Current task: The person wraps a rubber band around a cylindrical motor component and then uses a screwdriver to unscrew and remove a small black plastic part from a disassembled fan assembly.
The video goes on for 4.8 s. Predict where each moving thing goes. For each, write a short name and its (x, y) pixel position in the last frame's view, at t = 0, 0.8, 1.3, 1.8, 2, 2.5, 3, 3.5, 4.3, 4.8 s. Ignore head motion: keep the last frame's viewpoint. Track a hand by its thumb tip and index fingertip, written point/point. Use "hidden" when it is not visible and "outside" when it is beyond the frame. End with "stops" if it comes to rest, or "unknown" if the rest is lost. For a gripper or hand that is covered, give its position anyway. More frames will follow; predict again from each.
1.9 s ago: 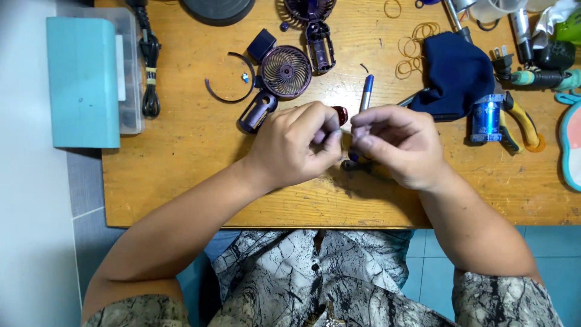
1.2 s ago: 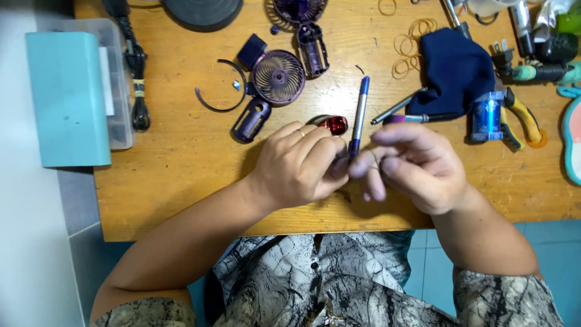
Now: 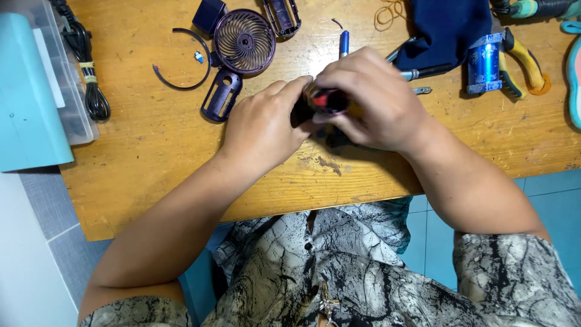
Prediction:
dark purple cylindrical housing with red interior: (328, 100) (329, 102) (325, 95) (335, 105) (332, 102) (289, 62) (297, 84) (264, 97) (248, 84) (269, 95)
thin tan rubber band: hidden hidden (356, 72) (338, 112) (334, 108) (290, 71) (299, 90) (271, 100) (267, 104) (277, 109)
left hand: (324, 122)/(309, 83) (328, 138)/(329, 75) (322, 130)/(327, 70) (318, 137)/(342, 86) (321, 137)/(336, 85) (312, 98)/(264, 36) (281, 79)/(282, 46) (214, 50)/(276, 70) (192, 37)/(259, 56) (224, 44)/(281, 68)
right hand: (319, 115)/(322, 80) (359, 69)/(342, 40) (343, 109)/(369, 23) (327, 127)/(334, 53) (326, 124)/(330, 59) (325, 110)/(322, 110) (319, 125)/(325, 128) (298, 134)/(302, 139) (297, 148)/(301, 156) (297, 152)/(300, 158)

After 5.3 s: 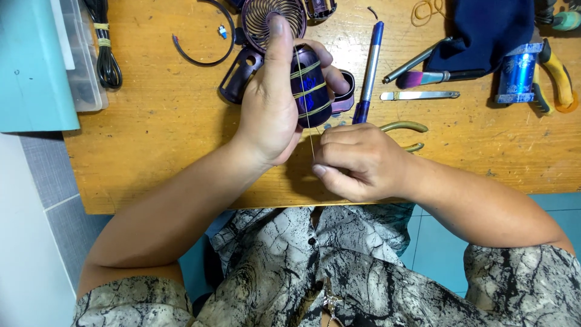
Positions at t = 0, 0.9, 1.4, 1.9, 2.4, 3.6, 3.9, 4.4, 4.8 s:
dark purple cylindrical housing with red interior: (309, 86) (306, 95) (313, 92) (314, 94) (323, 111) (306, 96) (302, 80) (297, 73) (303, 84)
thin tan rubber band: (305, 104) (305, 97) (301, 95) (301, 76) (309, 88) hidden hidden hidden hidden
left hand: (274, 23)/(323, 60) (280, 22)/(331, 67) (281, 30)/(329, 44) (338, 81)/(331, 58) (343, 107)/(342, 86) (318, 87)/(319, 62) (319, 70)/(311, 49) (319, 61)/(303, 43) (332, 74)/(315, 52)
right hand: (313, 167)/(324, 172) (325, 139)/(327, 150) (325, 131)/(335, 139) (335, 127)/(358, 112) (357, 119)/(387, 102) (340, 132)/(344, 121) (309, 184)/(293, 153) (307, 167)/(305, 157) (308, 167)/(286, 169)

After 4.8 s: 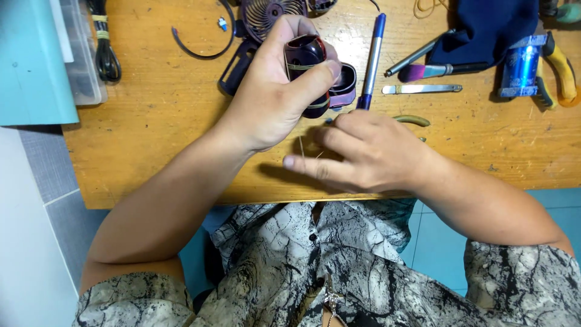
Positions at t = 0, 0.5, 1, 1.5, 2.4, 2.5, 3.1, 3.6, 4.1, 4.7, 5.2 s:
dark purple cylindrical housing with red interior: (307, 74) (315, 76) (312, 79) (279, 52) (287, 82) (281, 78) (268, 83) (295, 115) (329, 133) (336, 97) (333, 104)
thin tan rubber band: hidden hidden (299, 60) (289, 59) (267, 57) (258, 59) (257, 76) (295, 113) (334, 133) (335, 107) (336, 88)
left hand: (336, 64)/(319, 42) (340, 80)/(335, 55) (333, 69)/(327, 41) (289, 24)/(276, 2) (314, 73)/(298, 57) (308, 70)/(292, 57) (298, 71)/(281, 67) (328, 101)/(316, 100) (364, 120)/(357, 118) (348, 99)/(358, 66) (350, 96)/(367, 73)
right hand: (311, 160)/(289, 161) (314, 149)/(312, 126) (306, 158)/(296, 124) (315, 144)/(332, 132) (432, 108)/(337, 87) (438, 103)/(334, 77) (433, 102)/(331, 67) (378, 103)/(324, 72) (354, 95)/(341, 58) (351, 104)/(358, 60) (356, 152)/(354, 69)

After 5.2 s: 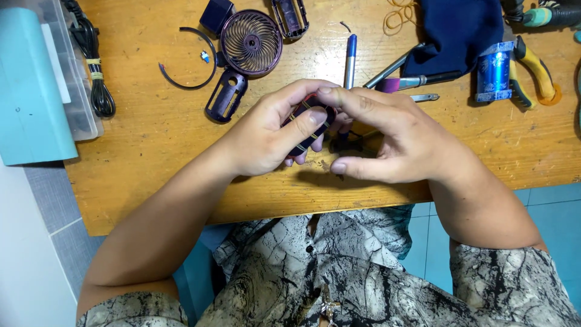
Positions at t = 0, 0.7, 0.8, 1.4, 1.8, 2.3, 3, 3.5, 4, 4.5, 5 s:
dark purple cylindrical housing with red interior: (309, 124) (326, 128) (328, 128) (329, 111) (328, 104) (325, 92) (324, 87) (318, 82) (330, 89) stops
thin tan rubber band: (310, 109) (326, 130) (331, 132) (335, 116) (333, 106) (330, 89) (331, 83) (319, 82) (325, 90) (335, 102) (334, 92)
left hand: (323, 115)/(339, 92) (322, 143)/(337, 83) (321, 165)/(339, 84) (329, 155)/(330, 69) (331, 148)/(327, 62) (336, 140)/(315, 51) (340, 132)/(306, 44) (341, 128)/(296, 43) (330, 118)/(324, 66) (332, 127)/(309, 66) (330, 120)/(315, 96)
right hand: (335, 167)/(323, 91) (326, 172)/(315, 94) (327, 171)/(317, 100) (336, 158)/(332, 87) (337, 151)/(335, 92) (346, 184)/(331, 90) (356, 155)/(345, 72) (382, 131)/(369, 56) (341, 117)/(349, 73) (339, 121)/(350, 82) (335, 116)/(353, 87)

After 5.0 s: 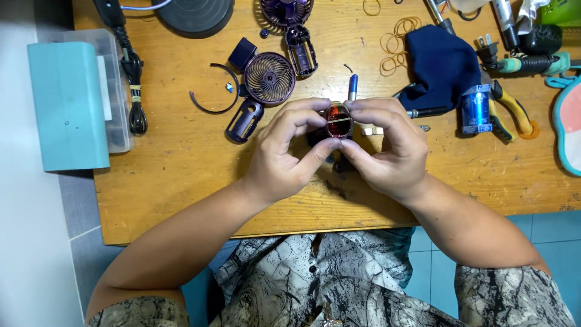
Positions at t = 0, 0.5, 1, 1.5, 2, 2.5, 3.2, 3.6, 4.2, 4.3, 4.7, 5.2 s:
dark purple cylindrical housing with red interior: (338, 119) (336, 121) (339, 124) (333, 123) (333, 120) (331, 108) (327, 108) (329, 106) (332, 109) (333, 113) (332, 114) (334, 125)
thin tan rubber band: (339, 120) (337, 124) (340, 128) (331, 117) (335, 118) (330, 114) (326, 112) (330, 111) (332, 113) (332, 117) (332, 118) (334, 122)
left hand: (335, 142)/(323, 122) (337, 140)/(323, 128) (337, 143)/(322, 129) (320, 130)/(321, 95) (324, 142)/(320, 96) (313, 124)/(308, 79) (310, 116)/(309, 79) (312, 121)/(308, 89) (315, 122)/(312, 89) (315, 124)/(315, 90) (316, 125)/(316, 89) (333, 144)/(326, 106)
right hand: (339, 140)/(354, 117) (337, 140)/(357, 125) (337, 142)/(360, 124) (329, 146)/(346, 108) (338, 149)/(369, 97) (362, 123)/(358, 92) (353, 131)/(360, 87) (357, 122)/(364, 98) (366, 118)/(374, 97) (368, 119)/(371, 99) (371, 115)/(368, 101) (339, 150)/(344, 109)

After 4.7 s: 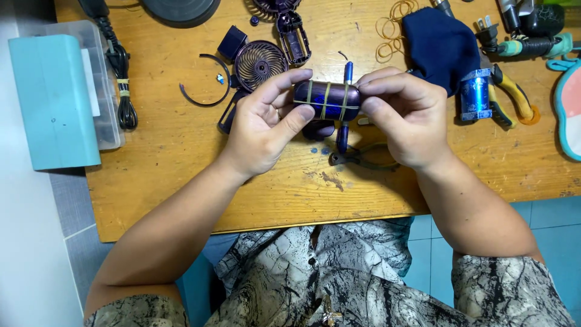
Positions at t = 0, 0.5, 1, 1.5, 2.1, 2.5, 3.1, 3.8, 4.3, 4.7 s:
dark purple cylindrical housing with red interior: (327, 101) (329, 113) (336, 104) (304, 97) (306, 103) (307, 105) (311, 105) (307, 104) (312, 101) (316, 103)
thin tan rubber band: (327, 105) (329, 110) (344, 101) (305, 95) (307, 99) (309, 99) (314, 97) (307, 99) (316, 94) hidden
left hand: (310, 113)/(309, 75) (327, 133)/(320, 93) (328, 154)/(305, 105) (300, 102)/(308, 83) (305, 103)/(314, 83) (308, 108)/(313, 87) (311, 108)/(318, 87) (304, 101)/(311, 82) (307, 111)/(311, 81) (322, 143)/(304, 68)
right hand: (367, 101)/(363, 86) (334, 139)/(339, 95) (340, 127)/(350, 82) (319, 272)/(319, 257) (314, 231)/(316, 225) (311, 221)/(312, 224) (304, 227)/(305, 227) (318, 219)/(312, 212) (346, 245)/(320, 212) (325, 110)/(317, 81)

